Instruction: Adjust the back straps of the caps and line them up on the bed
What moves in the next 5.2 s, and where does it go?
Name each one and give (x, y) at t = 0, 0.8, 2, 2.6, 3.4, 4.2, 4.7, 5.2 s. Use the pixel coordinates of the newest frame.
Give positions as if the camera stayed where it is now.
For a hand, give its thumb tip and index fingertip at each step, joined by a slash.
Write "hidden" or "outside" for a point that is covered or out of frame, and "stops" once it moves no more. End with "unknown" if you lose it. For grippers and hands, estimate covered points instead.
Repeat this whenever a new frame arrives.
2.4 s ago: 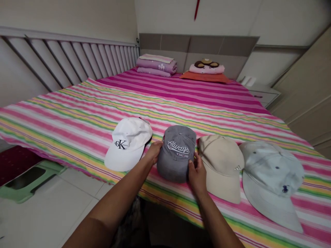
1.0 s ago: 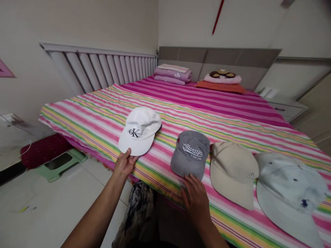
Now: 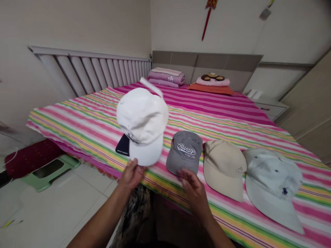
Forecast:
white CK cap: (143, 124) (189, 202) (184, 245) outside outside outside stops
left hand: (139, 157)/(139, 153) (157, 179)/(162, 175) (189, 203)/(186, 197) (188, 210)/(188, 210) (187, 208)/(190, 206) (189, 211)/(190, 208) stops
right hand: (185, 180)/(181, 170) (224, 197)/(206, 190) (243, 213)/(235, 214) (211, 221)/(212, 236) (205, 225)/(205, 242) (206, 230)/(201, 239) (204, 226)/(201, 236) (201, 224)/(202, 235)

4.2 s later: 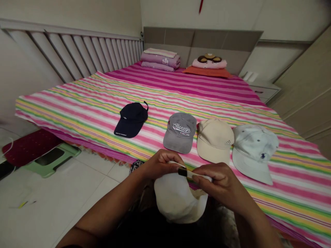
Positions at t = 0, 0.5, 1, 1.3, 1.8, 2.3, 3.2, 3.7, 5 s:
left hand: (182, 168)/(183, 168) (183, 169)/(183, 168) (182, 168)/(182, 168) (182, 167)/(182, 168) (182, 165)/(182, 162) (180, 174)/(182, 164) (183, 173)/(181, 166) (178, 164)/(175, 166) (172, 156)/(167, 158)
right hand: (194, 177)/(190, 185) (193, 176)/(190, 183) (191, 174)/(191, 183) (190, 171)/(191, 177) (190, 167)/(192, 173) (188, 165)/(192, 170) (187, 164)/(189, 166) (180, 172)/(180, 165) (194, 167)/(196, 175)

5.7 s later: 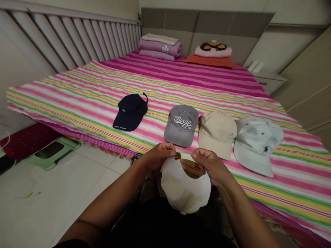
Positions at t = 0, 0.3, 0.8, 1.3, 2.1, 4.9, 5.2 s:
white CK cap: (185, 187) (186, 187) (186, 188) (185, 189) (186, 188) (171, 162) (154, 134)
left hand: (176, 154)/(174, 154) (180, 158)/(177, 155) (179, 159)/(178, 158) (180, 161)/(176, 161) (181, 161)/(180, 165) (144, 175)/(150, 160) (134, 147)/(136, 135)
right hand: (192, 153)/(197, 161) (190, 156)/(192, 162) (188, 157)/(191, 162) (183, 166)/(178, 159) (189, 157)/(183, 155) unknown

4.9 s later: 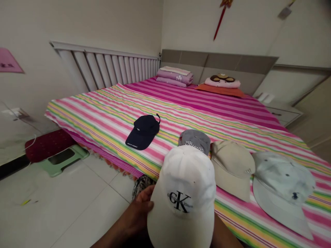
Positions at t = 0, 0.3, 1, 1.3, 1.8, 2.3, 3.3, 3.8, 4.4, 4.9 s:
white CK cap: (184, 194) (167, 158) (172, 125) (164, 130) (165, 136) (166, 136) stops
dark navy cap: (143, 132) (143, 132) (142, 131) (127, 120) (134, 124) (169, 146) (210, 206) (214, 236) outside outside
left hand: (153, 206)/(160, 187) (145, 169)/(149, 156) (135, 142)/(133, 145) (123, 141)/(122, 142) (128, 145)/(126, 147) (159, 184)/(159, 177) (164, 178)/(173, 178) (176, 178)/(184, 178) (194, 195)/(193, 188) (205, 203)/(203, 196)

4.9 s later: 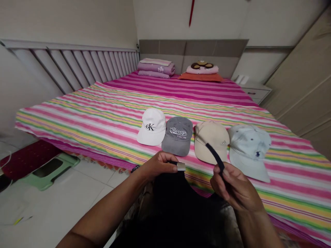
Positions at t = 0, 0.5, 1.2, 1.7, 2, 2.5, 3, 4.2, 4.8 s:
dark navy cap: (185, 205) (181, 202) (182, 203) (179, 205) stops
left hand: (180, 170)/(181, 166) (186, 172)/(187, 166) (182, 170)/(182, 162) (174, 166)/(177, 161) (174, 168)/(177, 162) (177, 171)/(179, 163) (179, 176)/(182, 167) (180, 176)/(184, 167) (178, 173)/(181, 166)
right hand: (221, 169)/(214, 171) (186, 173)/(184, 166) (196, 165)/(193, 168) (192, 167)/(197, 176) (191, 167)/(196, 176) (187, 169)/(187, 174) (188, 169)/(190, 175) (187, 171)/(188, 178) (184, 171)/(185, 174)

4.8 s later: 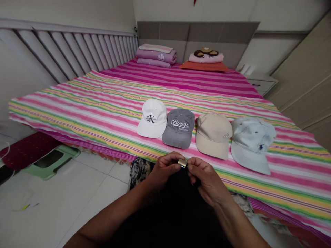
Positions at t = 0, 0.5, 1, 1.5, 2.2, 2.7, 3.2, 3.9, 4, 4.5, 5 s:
dark navy cap: (181, 200) (181, 199) (181, 200) (181, 201) (181, 200) (180, 198) (179, 197) (182, 192) (183, 192) (189, 193) (188, 197)
left hand: (181, 166)/(183, 159) (181, 166)/(183, 160) (181, 166)/(184, 159) (181, 168)/(186, 161) (182, 167)/(184, 162) (183, 168)/(184, 161) (182, 163)/(182, 165) (175, 155)/(173, 159) (175, 152)/(177, 159) (186, 161)/(184, 168) (183, 165)/(181, 168)
right hand: (186, 164)/(188, 167) (186, 164)/(188, 167) (187, 164)/(190, 169) (187, 165)/(190, 170) (187, 167)/(194, 165) (183, 170)/(188, 169) (186, 169)/(187, 169) (189, 170)/(191, 173) (189, 169)/(191, 172) (193, 165)/(188, 162) (199, 168)/(203, 181)

